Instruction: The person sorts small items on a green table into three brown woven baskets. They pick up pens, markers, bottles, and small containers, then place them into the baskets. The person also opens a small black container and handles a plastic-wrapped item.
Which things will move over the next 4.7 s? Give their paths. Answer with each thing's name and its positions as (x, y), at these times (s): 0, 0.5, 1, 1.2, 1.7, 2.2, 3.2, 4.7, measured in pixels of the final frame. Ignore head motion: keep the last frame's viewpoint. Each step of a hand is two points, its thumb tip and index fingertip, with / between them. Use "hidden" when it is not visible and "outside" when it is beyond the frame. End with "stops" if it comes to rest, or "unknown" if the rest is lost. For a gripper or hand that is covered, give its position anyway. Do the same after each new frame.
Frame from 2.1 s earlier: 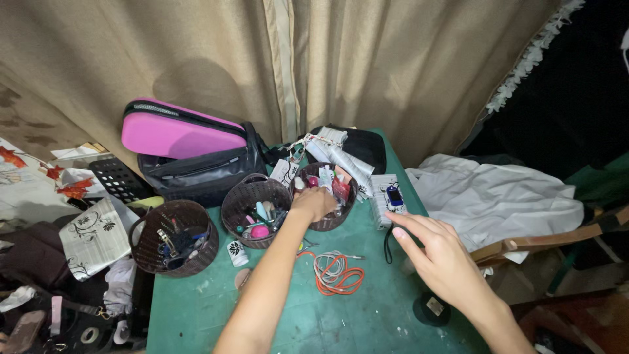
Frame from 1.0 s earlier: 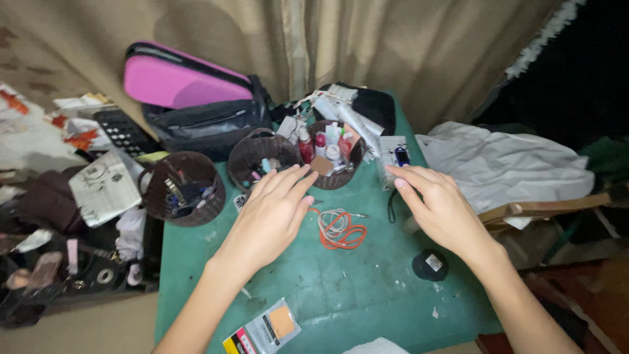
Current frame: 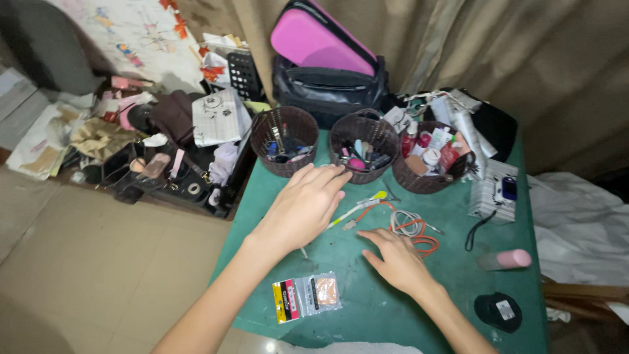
round pink powder puff: (323, 199) (323, 199) (323, 199) (323, 199) (325, 204) (334, 200) (447, 236) (532, 269)
small black flip-lid container: (497, 312) (497, 312) (497, 312) (497, 312) (497, 312) (497, 312) (497, 312) (478, 260)
left hand: (340, 196)/(348, 175) (285, 215)/(298, 187) (260, 221)/(266, 202) (264, 221)/(271, 202) (272, 228)/(276, 209) (283, 232)/(290, 213) (380, 225)/(390, 205) (502, 278)/(496, 240)
right hand: (365, 254)/(361, 233) (333, 223)/(330, 201) (322, 212)/(316, 191) (324, 208)/(320, 197) (330, 205)/(326, 196) (336, 200)/(340, 195) (466, 239)/(472, 235) (567, 273)/(570, 264)

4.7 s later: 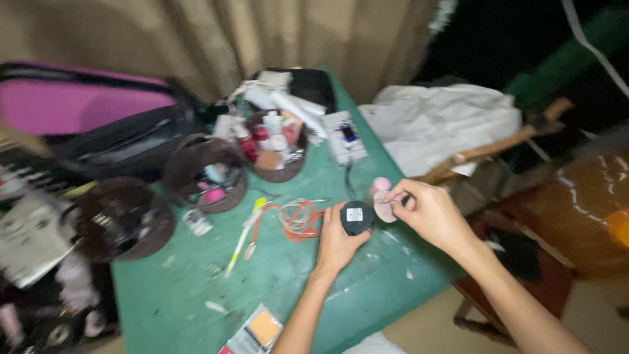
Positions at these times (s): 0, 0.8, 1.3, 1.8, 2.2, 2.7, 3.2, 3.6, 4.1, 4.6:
round pink powder puff: (384, 206) (298, 212) (269, 209) (277, 197) (275, 178) (281, 172) (290, 168) (296, 184) (287, 256) (288, 255)
small black flip-lid container: (356, 217) (267, 230) (283, 237) (298, 248) (298, 246) (307, 251) (302, 249) (297, 247) (293, 250) (292, 253)
left hand: (368, 232)/(348, 203) (267, 252)/(247, 216) (292, 260)/(273, 224) (312, 278)/(288, 231) (315, 276)/(245, 204) (324, 279)/(257, 210) (321, 275)/(261, 209) (317, 272)/(253, 207) stops
right hand: (393, 208)/(392, 198) (308, 219)/(297, 210) (286, 254)/(264, 220) (293, 208)/(293, 205) (284, 190)/(287, 183) (286, 182)/(289, 175) (294, 180)/(297, 171) (308, 198)/(303, 176) (298, 261)/(286, 250) (297, 241)/(290, 230)

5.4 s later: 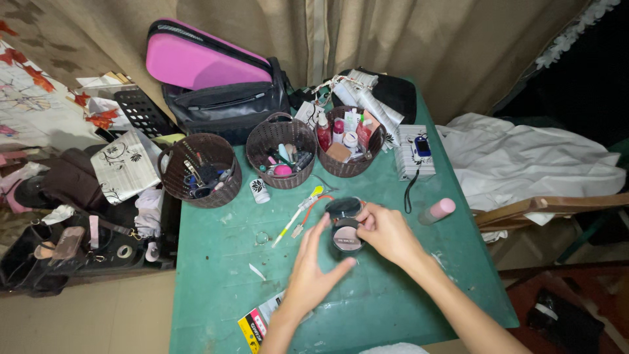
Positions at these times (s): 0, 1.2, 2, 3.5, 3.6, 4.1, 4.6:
round pink powder puff: (346, 239) (329, 256) (329, 256) hidden hidden hidden hidden
small black flip-lid container: (345, 238) (325, 267) (325, 267) (325, 267) (325, 267) hidden hidden
plastic packet with yellow header and orange item: (262, 320) (262, 320) (262, 320) (305, 254) (306, 255) (321, 257) (316, 255)
left hand: (352, 264)/(324, 213) (290, 256)/(288, 235) (277, 290)/(277, 268) (300, 260)/(303, 252) (299, 260)/(303, 254) (302, 261)/(306, 259) (308, 261)/(307, 252)
right hand: (360, 230)/(361, 220) (351, 234)/(348, 216) (322, 250)/(307, 184) (332, 230)/(324, 186) (334, 228)/(323, 185) (342, 220)/(324, 184) (349, 232)/(323, 187)

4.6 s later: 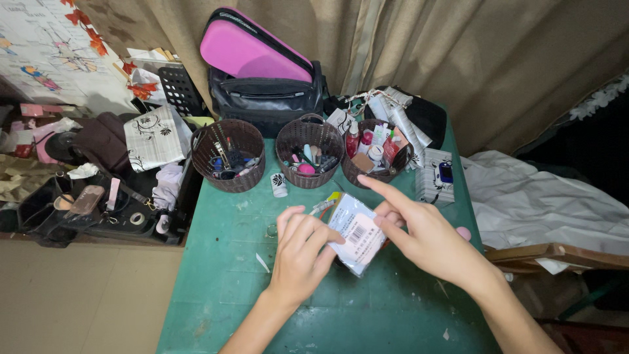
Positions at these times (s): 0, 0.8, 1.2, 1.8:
plastic packet with yellow header and orange item: (355, 234) (354, 259) (353, 260) (344, 255)
left hand: (335, 245)/(338, 235) (353, 227)/(355, 219) (355, 229)/(359, 228) (352, 224)/(355, 220)
right hand: (381, 224)/(364, 178) (380, 221)/(368, 168) (374, 223)/(360, 176) (361, 229)/(368, 165)

